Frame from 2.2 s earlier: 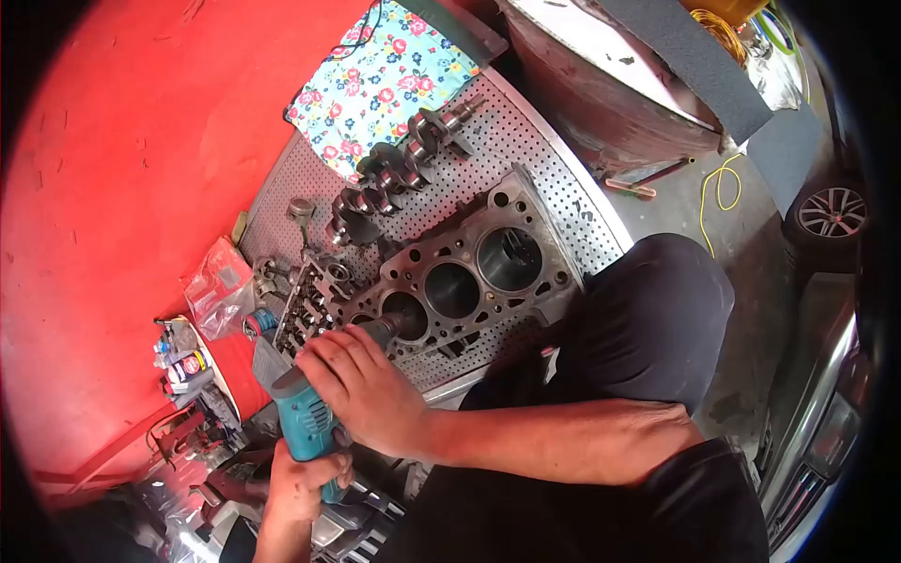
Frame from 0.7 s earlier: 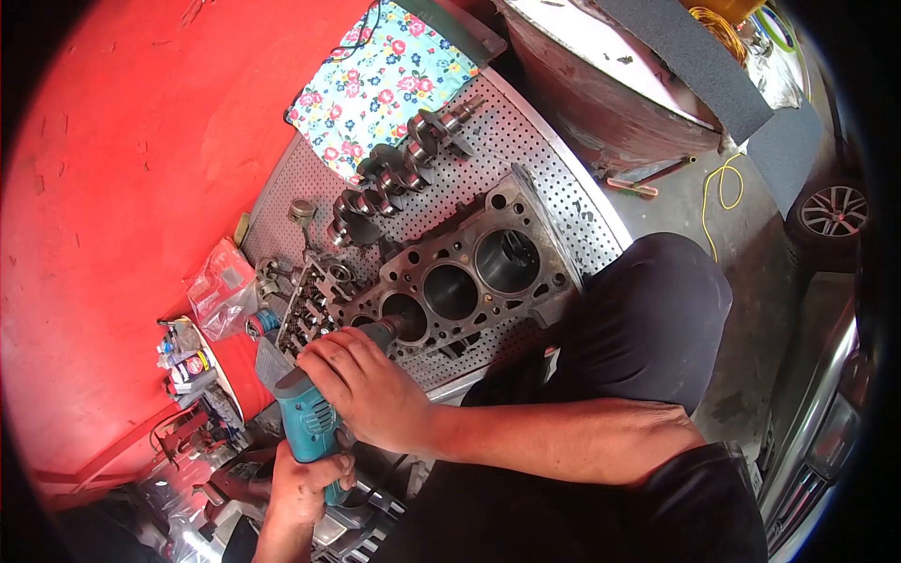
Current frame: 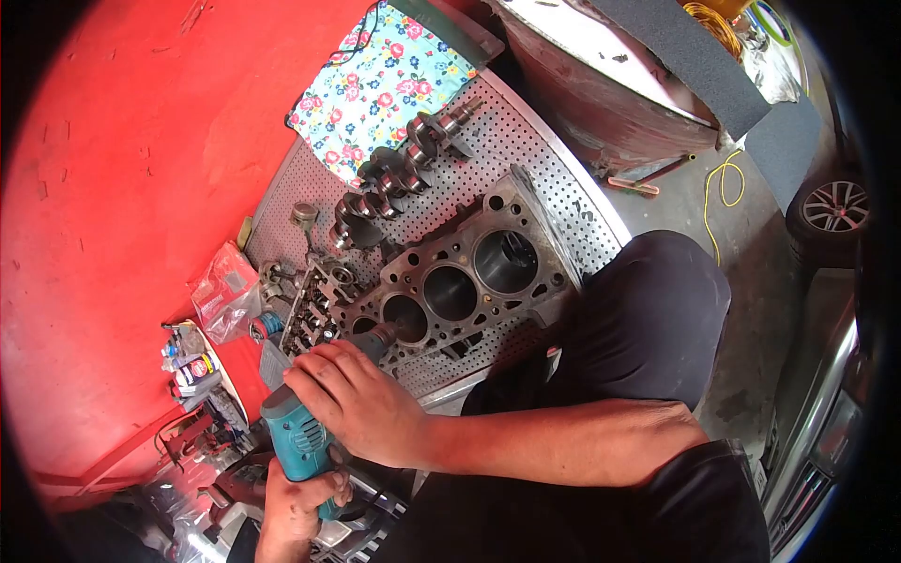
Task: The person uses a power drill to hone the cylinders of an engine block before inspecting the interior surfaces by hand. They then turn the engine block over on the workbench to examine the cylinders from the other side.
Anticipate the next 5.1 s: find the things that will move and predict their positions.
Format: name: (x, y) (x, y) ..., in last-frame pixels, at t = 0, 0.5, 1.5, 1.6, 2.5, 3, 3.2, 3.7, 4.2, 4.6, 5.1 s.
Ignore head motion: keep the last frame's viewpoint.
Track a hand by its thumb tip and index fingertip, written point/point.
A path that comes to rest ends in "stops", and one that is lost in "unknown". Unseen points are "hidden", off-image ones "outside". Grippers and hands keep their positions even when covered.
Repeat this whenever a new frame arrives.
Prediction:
teal power drill with honing attachment: (301, 415) (302, 416) (312, 404) (312, 403) (348, 370) (362, 348) (370, 346) (358, 360) (311, 411) (294, 413) (298, 409)
left hand: (340, 479)/(332, 452) (341, 479)/(333, 455) (346, 467)/(344, 448) (347, 466)/(344, 446) (377, 424)/(375, 412) (390, 406)/(389, 395) (387, 409)/(388, 399) (368, 430)/(371, 416) (341, 471)/(341, 447) (324, 477)/(324, 455) (327, 474)/(326, 454)

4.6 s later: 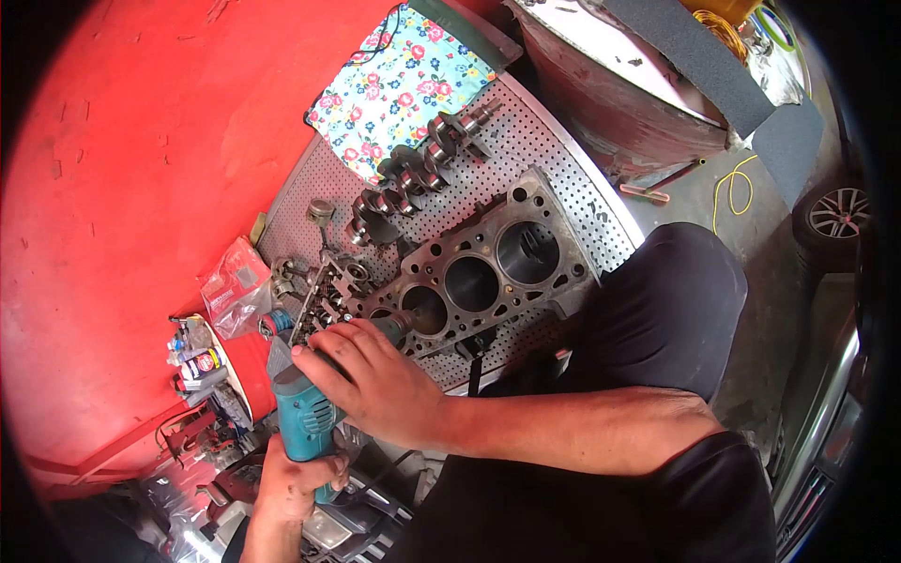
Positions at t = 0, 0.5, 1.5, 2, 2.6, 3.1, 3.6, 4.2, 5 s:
teal power drill with honing attachment: (310, 398) (314, 394) (323, 387) (317, 393) (315, 394) (321, 384) (309, 398) (319, 389) (338, 370)
left hand: (337, 466)/(338, 444) (341, 463)/(340, 443) (349, 458)/(349, 434) (345, 459)/(343, 435) (342, 462)/(335, 435) (347, 451)/(343, 425) (341, 465)/(335, 435) (347, 455)/(343, 429) (362, 433)/(361, 412)
right hand: (344, 399)/(300, 348) (347, 397)/(304, 342) (350, 392)/(313, 340) (345, 386)/(310, 341) (334, 391)/(301, 343) (342, 384)/(310, 333) (327, 393)/(296, 342) (337, 386)/(308, 335) (356, 364)/(332, 320)

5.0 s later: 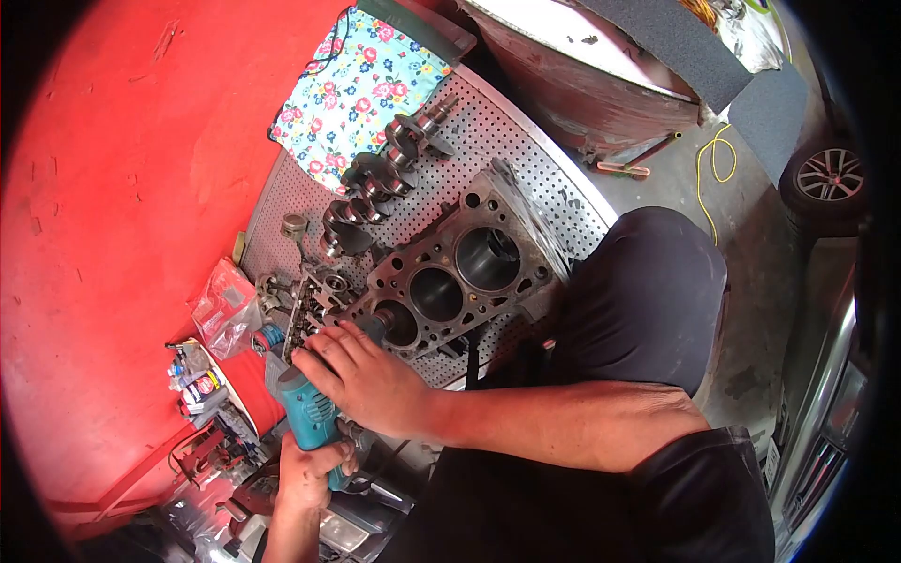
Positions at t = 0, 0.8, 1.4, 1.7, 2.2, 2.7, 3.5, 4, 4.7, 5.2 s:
teal power drill with honing attachment: (314, 394) (358, 357) (357, 357) (352, 359) (321, 402) (300, 420) (295, 427) (290, 432) (295, 427) (297, 423)
left hand: (344, 450)/(342, 430) (381, 409)/(381, 404) (377, 410)/(378, 402) (376, 414)/(375, 404) (352, 453)/(352, 435) (337, 474)/(336, 453) (332, 484)/(329, 459) (330, 487)/(325, 463) (334, 484)/(327, 460) (336, 478)/(329, 454)
right hand: (330, 387)/(300, 349) (383, 360)/(350, 313) (385, 360)/(349, 314) (377, 359)/(345, 317) (338, 398)/(306, 358) (320, 416)/(284, 375) (316, 420)/(278, 380) (311, 427)/(271, 384) (314, 421)/(274, 379) (313, 418)/(278, 374)

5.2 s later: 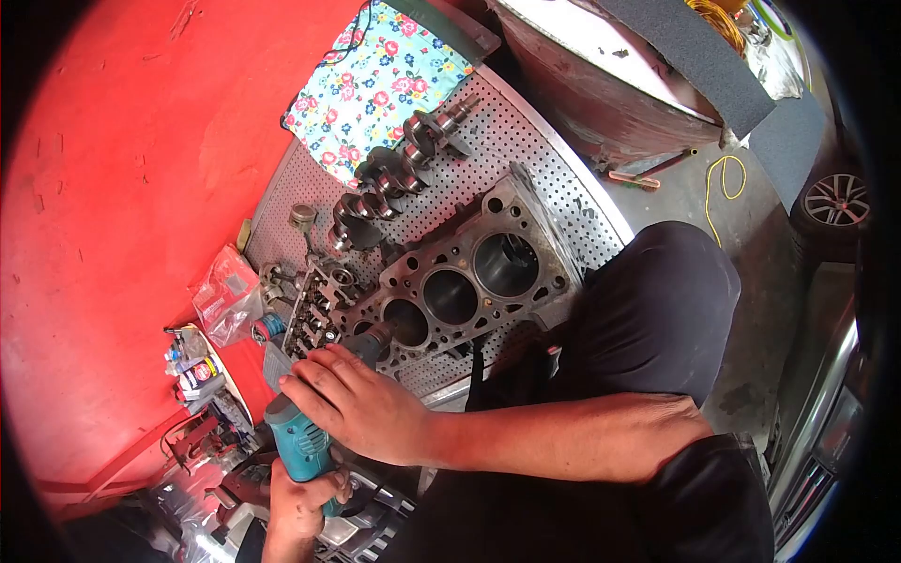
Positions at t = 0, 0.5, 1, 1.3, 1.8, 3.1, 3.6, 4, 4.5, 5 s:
teal power drill with honing attachment: (304, 422) (307, 417) (311, 410) (303, 420) (301, 426) (334, 390) (353, 368) (363, 357) (362, 359) (333, 394)
left hand: (341, 479)/(334, 454) (341, 474)/(339, 450) (346, 468)/(345, 447) (339, 477)/(338, 453) (336, 483)/(335, 459) (364, 446)/(363, 427) (378, 423)/(377, 410) (386, 413)/(385, 402) (386, 410)/(384, 401) (359, 446)/(360, 432)
right hand: (321, 418)/(288, 371) (328, 412)/(292, 368) (332, 407)/(298, 364) (324, 414)/(289, 369) (321, 420)/(284, 375) (348, 386)/(323, 343) (370, 364)/(349, 321) (384, 352)/(361, 311) (388, 358)/(358, 314) (351, 388)/(321, 350)

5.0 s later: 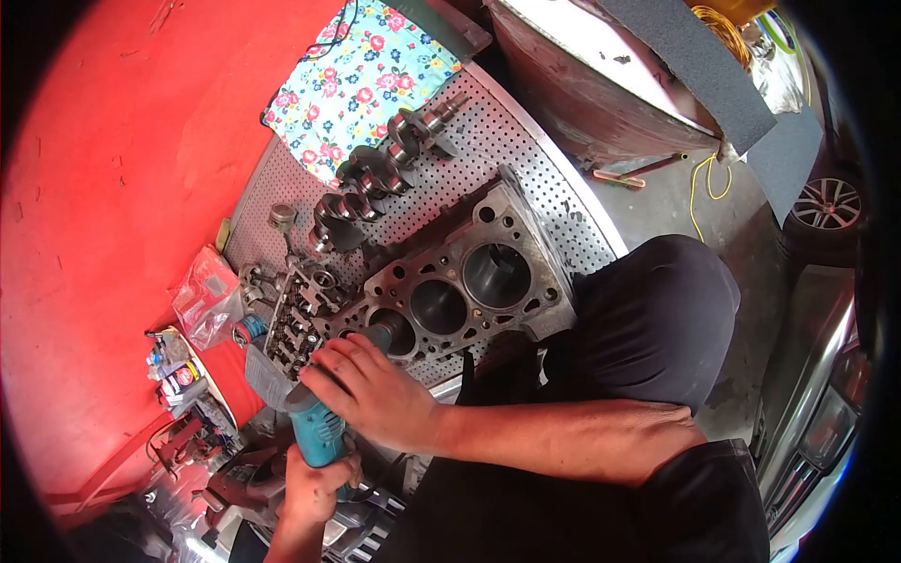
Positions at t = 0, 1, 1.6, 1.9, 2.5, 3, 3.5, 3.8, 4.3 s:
teal power drill with honing attachment: (321, 410) (304, 451) (302, 458) (305, 458) (299, 461) (305, 449) stops
left hand: (350, 460)/(350, 446) (341, 500)/(337, 481) (343, 508)/(333, 485) (343, 508)/(336, 486) (338, 509)/(333, 488) (343, 499)/(338, 477) stops
right hand: (339, 404)/(308, 367) (322, 442)/(284, 413) (319, 449)/(279, 423) (322, 450)/(283, 419) (314, 451)/(273, 423) (321, 438)/(282, 409) unknown

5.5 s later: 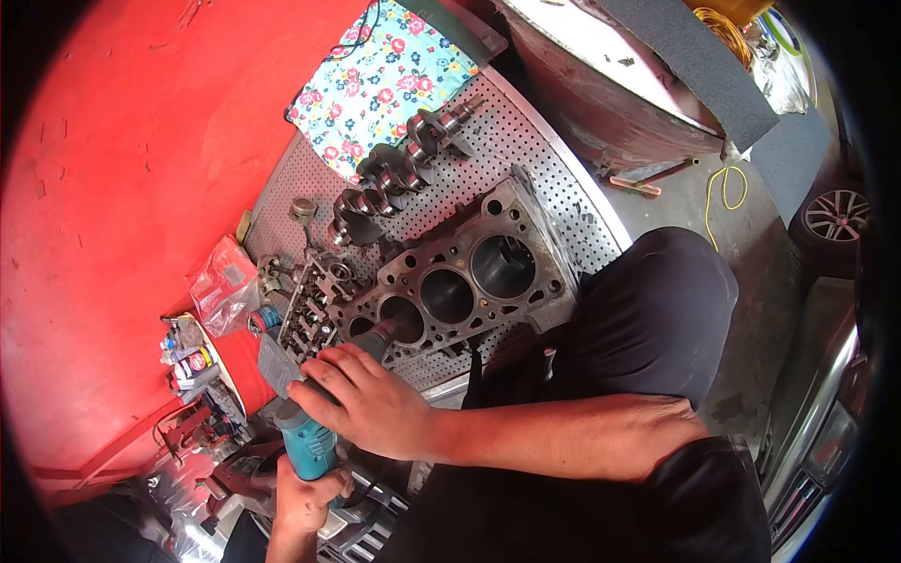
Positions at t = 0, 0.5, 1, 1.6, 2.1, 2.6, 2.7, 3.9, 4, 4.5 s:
teal power drill with honing attachment: (311, 422) (305, 435) (314, 419) (301, 428) (316, 412) (335, 383) (338, 375) (350, 367) (343, 379) (320, 413)
left hand: (342, 475)/(341, 453) (335, 487)/(334, 465) (343, 472)/(343, 453) (332, 481)/(333, 461) (345, 466)/(345, 448) (358, 437)/(360, 423) (362, 428)/(362, 417) (370, 421)/(372, 409) (363, 433)/(366, 420) (350, 464)/(349, 446)
right hand: (329, 414)/(295, 380) (322, 424)/(285, 393) (333, 413)/(297, 378) (319, 420)/(284, 383) (334, 405)/(303, 370) (357, 375)/(326, 338) (363, 367)/(331, 329) (371, 360)/(342, 323) (362, 373)/(332, 336) (335, 404)/(304, 369)

